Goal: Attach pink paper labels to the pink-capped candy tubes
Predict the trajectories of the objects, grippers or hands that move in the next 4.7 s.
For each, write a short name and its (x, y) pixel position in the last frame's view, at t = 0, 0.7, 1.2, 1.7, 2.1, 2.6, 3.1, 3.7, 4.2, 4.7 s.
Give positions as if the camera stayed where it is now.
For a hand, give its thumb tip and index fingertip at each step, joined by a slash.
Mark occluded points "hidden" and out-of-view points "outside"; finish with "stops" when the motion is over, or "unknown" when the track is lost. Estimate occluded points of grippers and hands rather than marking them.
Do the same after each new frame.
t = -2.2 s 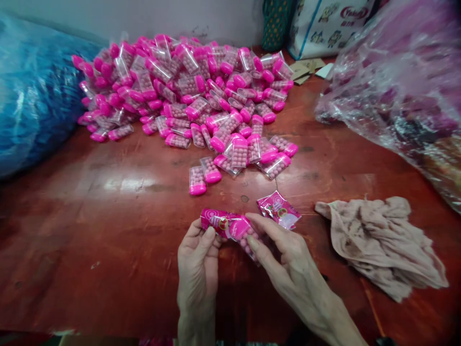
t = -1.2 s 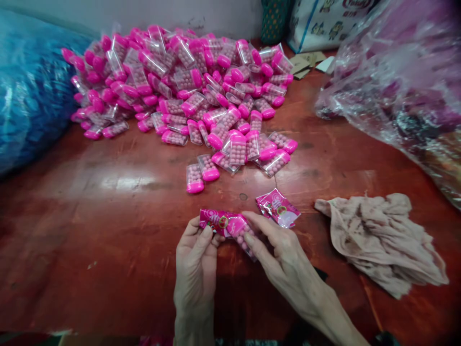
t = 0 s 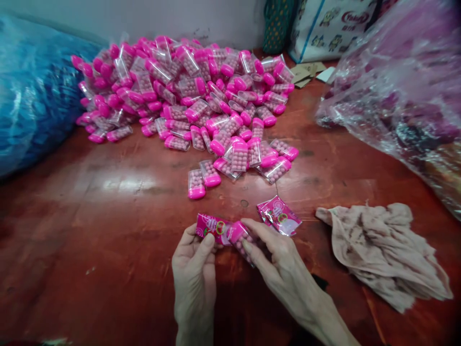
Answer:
pink-capped candy tube: (245, 243) (248, 264) (243, 252) (251, 255) (253, 257) (247, 261) (257, 253) (257, 248) stops
pink printed label sleeve: (218, 230) (228, 240) (225, 260) (210, 249) (214, 247) (217, 243) (214, 239) (230, 246) (243, 258) (225, 254)
left hand: (214, 233)/(206, 226) (219, 241)/(215, 235) (222, 253)/(223, 253) (199, 241)/(199, 238) (205, 242)/(205, 237) (213, 239)/(202, 223) (216, 231)/(232, 226) (235, 238)/(248, 233) (237, 254)/(233, 258) (212, 240)/(213, 244)
right hand: (249, 246)/(242, 222) (246, 258)/(258, 213) (243, 262)/(242, 282) (249, 263)/(249, 256) (246, 271)/(249, 255) (245, 270)/(242, 254) (255, 262)/(258, 242) (249, 259)/(243, 267) (260, 248)/(263, 276) (257, 257)/(255, 251)

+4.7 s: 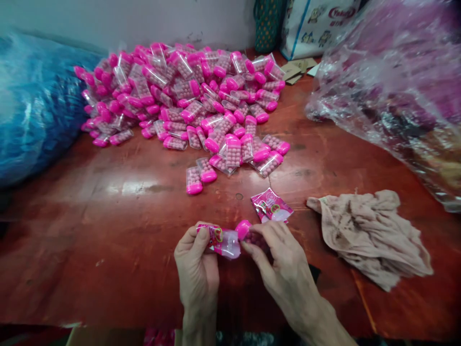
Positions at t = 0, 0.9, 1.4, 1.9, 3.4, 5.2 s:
pink-capped candy tube: (249, 234) (259, 243) (269, 236) (264, 244) (262, 243) hidden
pink printed label sleeve: (219, 240) (221, 236) (234, 232) (232, 236) (240, 217) hidden
left hand: (206, 228)/(208, 233) (210, 228)/(208, 232) (233, 230)/(231, 226) (232, 230)/(232, 219) (249, 234)/(255, 223) unknown
right hand: (249, 243)/(247, 238) (253, 255)/(252, 232) (271, 245)/(266, 225) (268, 246)/(260, 231) (259, 248)/(250, 231) (358, 245)/(351, 247)

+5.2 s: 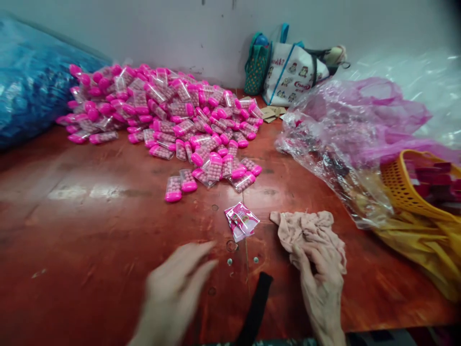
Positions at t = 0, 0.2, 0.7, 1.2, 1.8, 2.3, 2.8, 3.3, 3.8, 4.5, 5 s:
pink printed label sleeve: (241, 221) (241, 221) (241, 221) (238, 218) (238, 220) (234, 236) (228, 235) (219, 231) (154, 191) (193, 194) (176, 201)
pink-capped candy tube: hidden hidden hidden hidden hidden hidden hidden hidden hidden (210, 190) (210, 202)
bunch of pink-capped candy tubes: (230, 171) (230, 171) (230, 171) (230, 171) (230, 171) (230, 171) (230, 171) (230, 171) (224, 167) (229, 185) (232, 188)
right hand: (301, 251)/(298, 254) (317, 254)/(307, 245) (268, 222)/(268, 219) (253, 221)/(250, 227) (254, 229)/(248, 233) (240, 233)/(236, 244) (239, 228)/(235, 247) (228, 223)/(230, 243) (223, 152)/(230, 143) (220, 180)/(227, 172) (212, 198)/(208, 191)

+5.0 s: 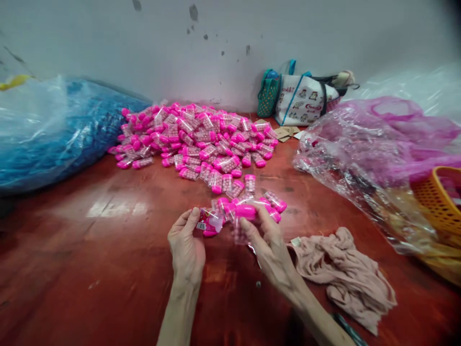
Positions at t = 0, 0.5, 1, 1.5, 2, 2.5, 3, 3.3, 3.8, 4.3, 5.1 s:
pink printed label sleeve: (210, 220) (217, 229) (230, 217) (227, 223) (231, 220) (237, 226) (238, 221) (229, 220) (239, 220) (235, 221) (241, 224)
pink-capped candy tube: (244, 223) (238, 259) (246, 247) (248, 248) (250, 244) (251, 253) (250, 244) (243, 243) (247, 241) (242, 237) (245, 238)
left hand: (201, 211)/(195, 211) (212, 218)/(205, 217) (234, 222)/(230, 211) (239, 232)/(231, 224) (241, 226)/(240, 218) (240, 234)/(245, 228) (243, 229)/(246, 229) (234, 228)/(240, 231) (239, 229)/(245, 233) (236, 230)/(242, 242) (241, 234)/(243, 240)
right hand: (246, 219)/(241, 212) (234, 250)/(226, 231) (243, 249)/(240, 228) (247, 246)/(243, 239) (254, 244)/(249, 226) (249, 248)/(250, 242) (250, 246)/(244, 250) (246, 247)/(240, 254) (249, 244)/(242, 245) (241, 244)/(237, 241) (249, 249)/(250, 224)

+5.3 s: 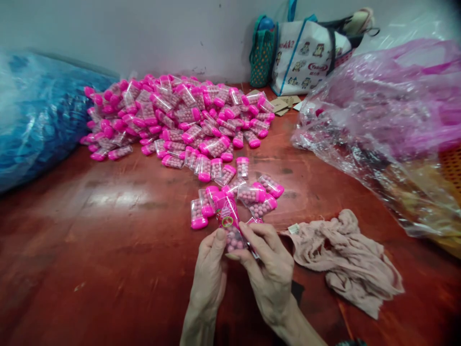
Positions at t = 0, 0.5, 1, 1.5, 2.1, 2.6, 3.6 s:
pink printed label sleeve: (228, 220) (225, 222) (227, 226) (214, 226) (218, 226) (223, 225) (213, 244)
pink-capped candy tube: (233, 235) (230, 234) (233, 237) (221, 238) (226, 236) (229, 235) (214, 254)
left hand: (227, 230)/(231, 237) (227, 232)/(233, 233) (222, 235)/(234, 235) (210, 222)/(222, 221) (217, 228)/(223, 222) (224, 231)/(233, 222) (208, 240)/(221, 239)
right hand: (237, 246)/(240, 220) (238, 249)/(235, 223) (240, 250)/(242, 225) (226, 251)/(228, 235) (233, 245)/(231, 236) (234, 247)/(231, 240) (217, 267)/(215, 259)

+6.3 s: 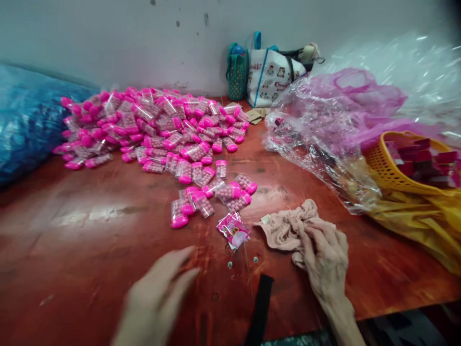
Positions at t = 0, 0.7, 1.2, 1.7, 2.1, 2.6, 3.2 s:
pink printed label sleeve: (233, 230) (233, 230) (231, 234) (235, 233) (237, 231) (241, 224) (234, 237)
beige cloth: (297, 231) (293, 234) (307, 240) stops
right hand: (303, 233)/(302, 231) (306, 226)/(307, 219) (239, 238)/(239, 240) (244, 236)/(240, 239) (250, 230)/(245, 218) (254, 226)/(246, 225) (231, 244)/(230, 242)

